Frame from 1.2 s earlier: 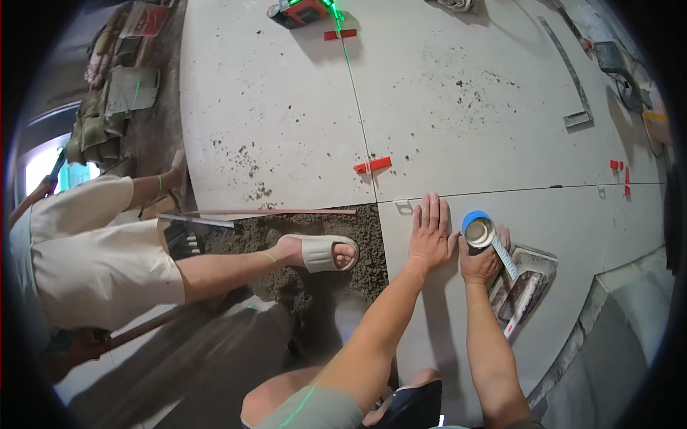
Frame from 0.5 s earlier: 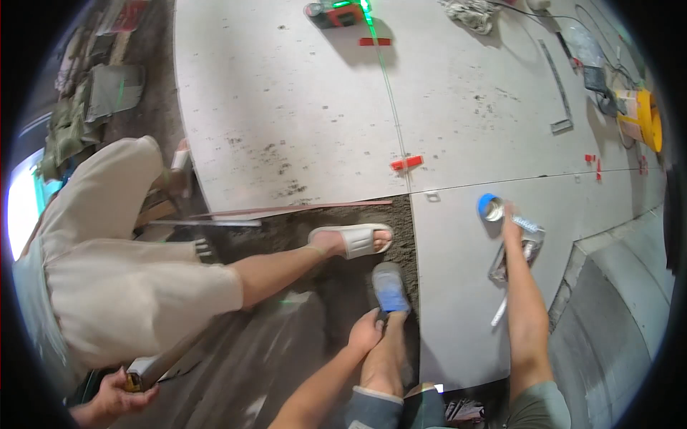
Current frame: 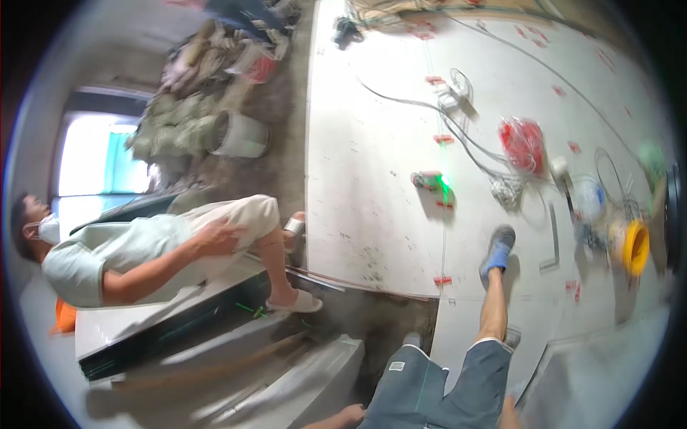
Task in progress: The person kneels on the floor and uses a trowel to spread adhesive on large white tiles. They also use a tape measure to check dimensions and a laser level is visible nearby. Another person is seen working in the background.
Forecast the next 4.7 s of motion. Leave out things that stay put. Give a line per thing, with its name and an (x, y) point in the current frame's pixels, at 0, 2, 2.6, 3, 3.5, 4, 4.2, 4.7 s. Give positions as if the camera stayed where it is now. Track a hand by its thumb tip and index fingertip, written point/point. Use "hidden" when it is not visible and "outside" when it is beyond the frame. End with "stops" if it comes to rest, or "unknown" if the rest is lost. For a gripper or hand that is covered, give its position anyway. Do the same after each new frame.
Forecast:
blue tape roll and steel ruler: hidden (378, 126) (241, 94) (159, 164) (149, 184) (148, 181) stops
left hand: (368, 415)/(364, 412) (259, 282)/(265, 281) (198, 207)/(202, 208) (157, 169)/(155, 173) (145, 184)/(149, 180) (171, 230)/(177, 233) (170, 219)/(176, 222) (145, 175)/(149, 179)
right hand: (508, 371)/(511, 370) (385, 123)/(390, 119) (244, 87)/(248, 84) (159, 155)/(165, 156) (148, 179)/(155, 177) (195, 126)/(198, 126) (198, 126)/(201, 126) (156, 117)/(158, 119)

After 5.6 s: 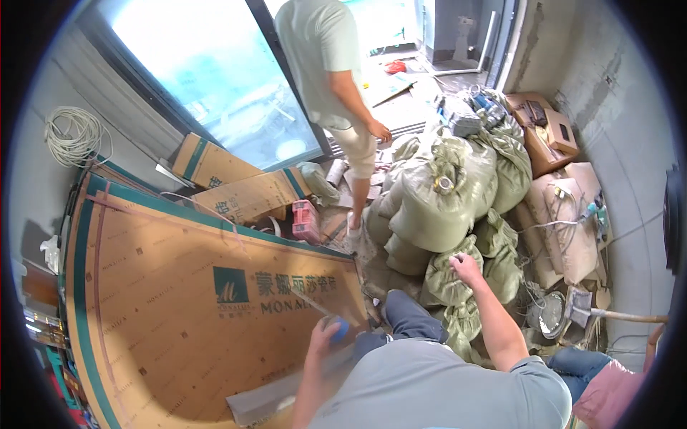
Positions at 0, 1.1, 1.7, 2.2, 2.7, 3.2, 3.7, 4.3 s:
blue tape roll and steel ruler: (337, 328) (326, 169) (304, 154) (316, 159) (334, 156) (336, 156) stops
left hand: (339, 325)/(337, 318) (327, 164)/(330, 167) (306, 153)/(302, 152) (318, 159)/(316, 156) (336, 159)/(333, 154) (339, 158)/(331, 153) stops
right hand: (450, 260)/(450, 262) (361, 172)/(367, 174) (414, 194)/(420, 206) (419, 206)/(423, 212) (372, 201)/(380, 207) (343, 224)/(347, 228) (340, 228)/(345, 231) (339, 230)/(344, 232)

